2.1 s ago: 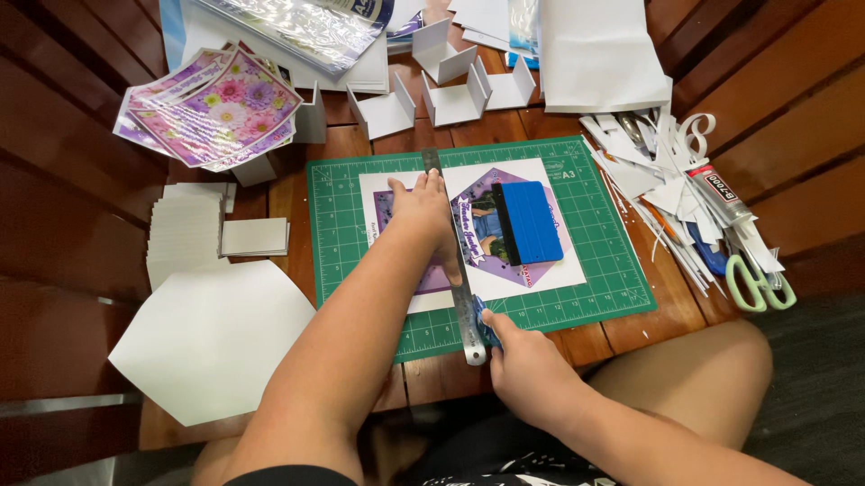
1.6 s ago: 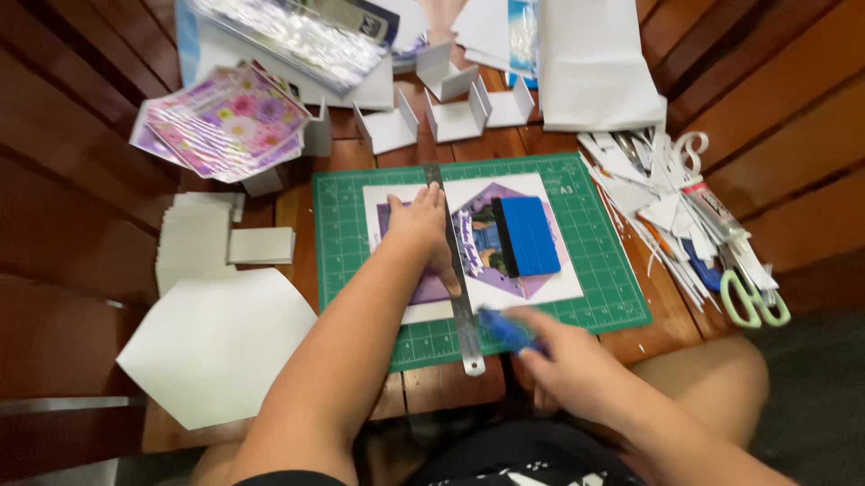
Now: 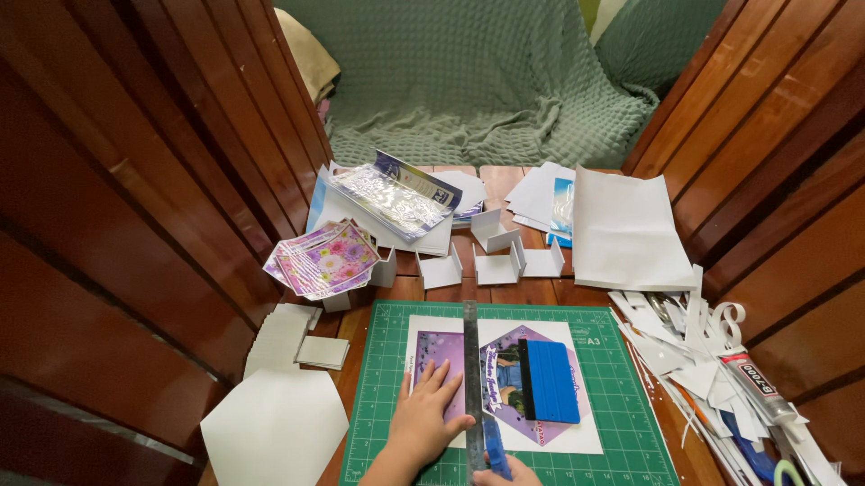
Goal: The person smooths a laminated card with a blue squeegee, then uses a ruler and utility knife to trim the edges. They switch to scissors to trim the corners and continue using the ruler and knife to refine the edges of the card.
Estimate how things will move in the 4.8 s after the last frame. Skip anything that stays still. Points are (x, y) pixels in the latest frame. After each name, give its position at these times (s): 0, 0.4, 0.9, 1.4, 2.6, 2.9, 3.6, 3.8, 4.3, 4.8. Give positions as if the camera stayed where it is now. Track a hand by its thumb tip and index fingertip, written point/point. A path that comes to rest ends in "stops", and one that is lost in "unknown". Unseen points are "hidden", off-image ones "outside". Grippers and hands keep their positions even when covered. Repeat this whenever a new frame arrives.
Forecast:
metal ruler: (473, 392) (469, 379) (469, 392) (618, 390) (647, 399) stops
blue utility knife: (495, 448) (482, 432) (475, 415) (672, 412) (499, 333) (496, 331) (619, 369) (612, 389) (510, 392) (504, 385)
left hand: (476, 420)/(463, 374) (463, 404)/(460, 377) (449, 400)/(447, 384) (424, 333)/(401, 317) (442, 344)/(430, 335) (442, 349)/(425, 341) (439, 382)/(437, 373) (434, 381)/(432, 373) (436, 364)/(421, 331) (437, 384)/(432, 345)
right hand: (474, 472)/(480, 462) (467, 457)/(464, 452) (467, 447)/(470, 427) (652, 446)/(642, 418) (502, 348)/(498, 334) (500, 347)/(497, 331) (601, 361)/(602, 361) (600, 379)/(594, 375) (510, 405)/(511, 362) (503, 404)/(501, 363)

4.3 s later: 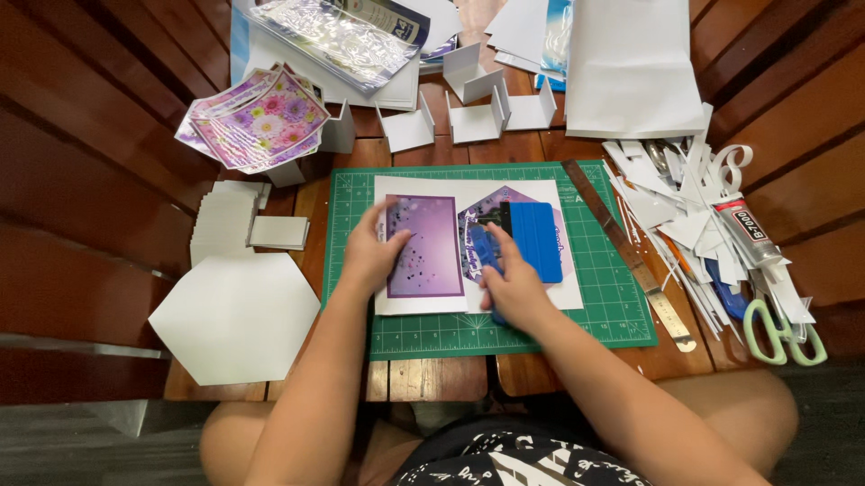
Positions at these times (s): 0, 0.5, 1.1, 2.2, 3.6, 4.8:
blue utility knife: (487, 259) (480, 252) (472, 242) (457, 224) (451, 203) (451, 206)
laminated sheet with purple prints: (470, 244) (467, 244) (465, 245) (456, 247) stops
left hand: (405, 236)/(384, 200) (408, 257)/(399, 216) (416, 235)/(407, 194) (411, 236)/(402, 199) stops
right hand: (487, 272)/(488, 227) (479, 272)/(477, 230) (474, 257)/(476, 219) (459, 239)/(458, 210) (454, 220)/(455, 194) (455, 222)/(457, 198)

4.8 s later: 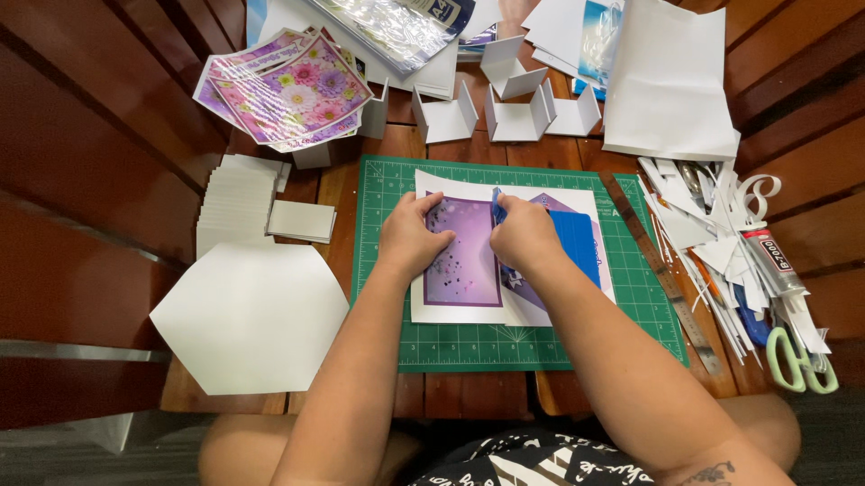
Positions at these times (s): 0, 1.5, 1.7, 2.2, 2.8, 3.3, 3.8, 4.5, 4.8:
blue utility knife: (497, 209) (504, 216) (546, 200) (515, 169) (514, 164) (517, 165) (614, 206) (626, 221) (626, 221)
green-handled scissors: (793, 348) (793, 348) (793, 348) (793, 348) (793, 348) (793, 348) (793, 348) (787, 348) (764, 348)
laminated sheet with purple prints: (495, 257) (501, 253) (505, 250) (501, 253) (500, 252) (501, 251) (502, 258) (504, 258) (512, 258)
left hand: (451, 238)/(441, 196) (451, 234)/(442, 196) (450, 228)/(432, 179) (463, 183)/(455, 157) (483, 184)/(482, 184) (487, 181)/(486, 180) (437, 196)/(416, 161) (429, 194)/(397, 164) (434, 189)/(404, 165)
right hand: (504, 228)/(502, 201) (514, 238)/(507, 209) (542, 219)/(543, 185) (513, 192)/(507, 184) (506, 188)/(507, 184) (509, 184)/(509, 179) (625, 225)/(634, 196) (790, 373)/(822, 358) (757, 368)/(789, 361)

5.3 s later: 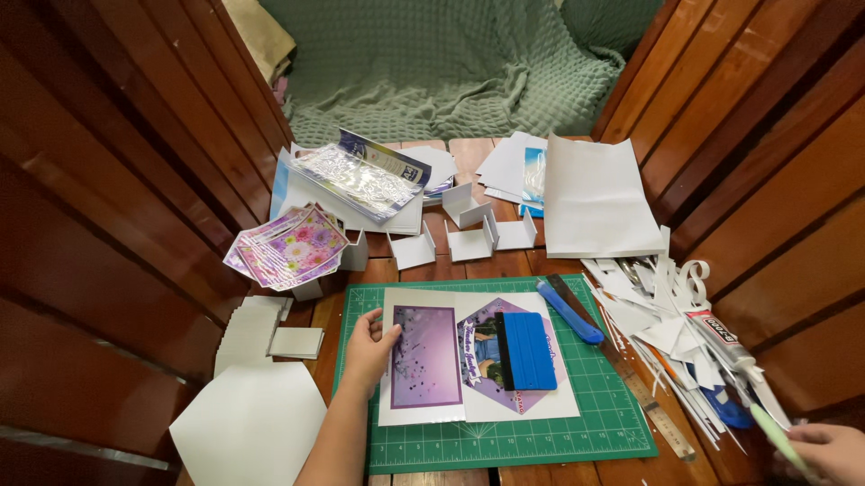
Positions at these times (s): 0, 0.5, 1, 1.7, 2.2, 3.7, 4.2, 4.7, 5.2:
green-handled scissors: (770, 428) (793, 431) (804, 421) (836, 369) (684, 417) (486, 415) (481, 404) (480, 398) (479, 395)
left hand: (396, 327)/(379, 311) (397, 330)/(384, 315) (398, 334)/(385, 318) (398, 342)/(389, 325) (405, 374)/(376, 335) (416, 391)/(404, 347) (413, 372)/(402, 341) (421, 357)/(411, 324) (416, 355)/(404, 322)
right hand: (781, 448)/(779, 436) (789, 464)/(771, 428) (810, 469)/(769, 417) (824, 385)/(771, 344) (671, 404)/(654, 382) (475, 406)/(467, 425) (473, 388)/(466, 430) (471, 380)/(466, 414) (471, 378)/(467, 403)

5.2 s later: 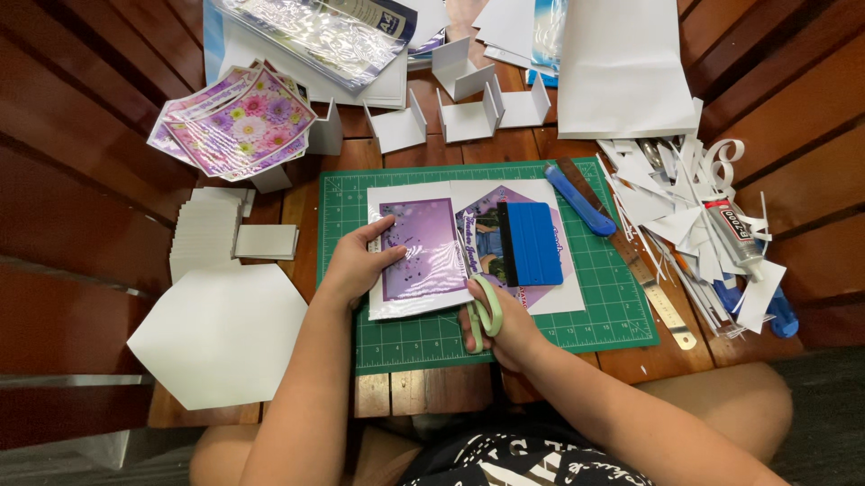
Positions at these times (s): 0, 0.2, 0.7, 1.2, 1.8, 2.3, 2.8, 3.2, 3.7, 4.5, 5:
right hand: (469, 279)/(464, 305) (466, 278)/(462, 308) (468, 281)/(464, 303) (464, 269)/(459, 309) (465, 273)/(463, 300) (462, 267)/(459, 298) (463, 268)/(459, 296) (462, 265)/(458, 295) (464, 268)/(458, 295) (463, 265)/(458, 293) (464, 264)/(460, 288)

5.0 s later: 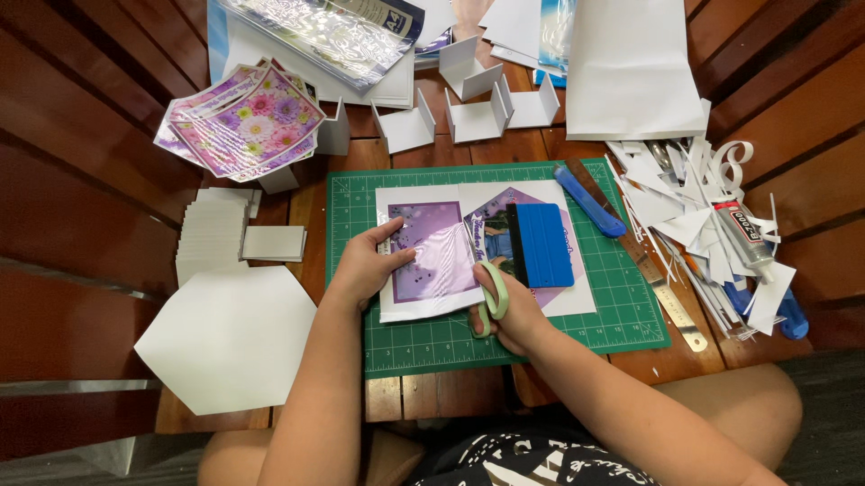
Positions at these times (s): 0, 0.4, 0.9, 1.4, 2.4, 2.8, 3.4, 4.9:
green-handled scissors: (487, 282) (487, 278) (485, 278) (485, 274) (483, 270) (482, 267) (483, 261) (480, 253)
right hand: (478, 265)/(474, 289) (477, 262)/(471, 286) (477, 261)/(467, 282) (475, 257)/(466, 280) (471, 254)/(463, 273) (468, 249)/(461, 267) (468, 246)/(462, 264) (466, 238)/(464, 258)

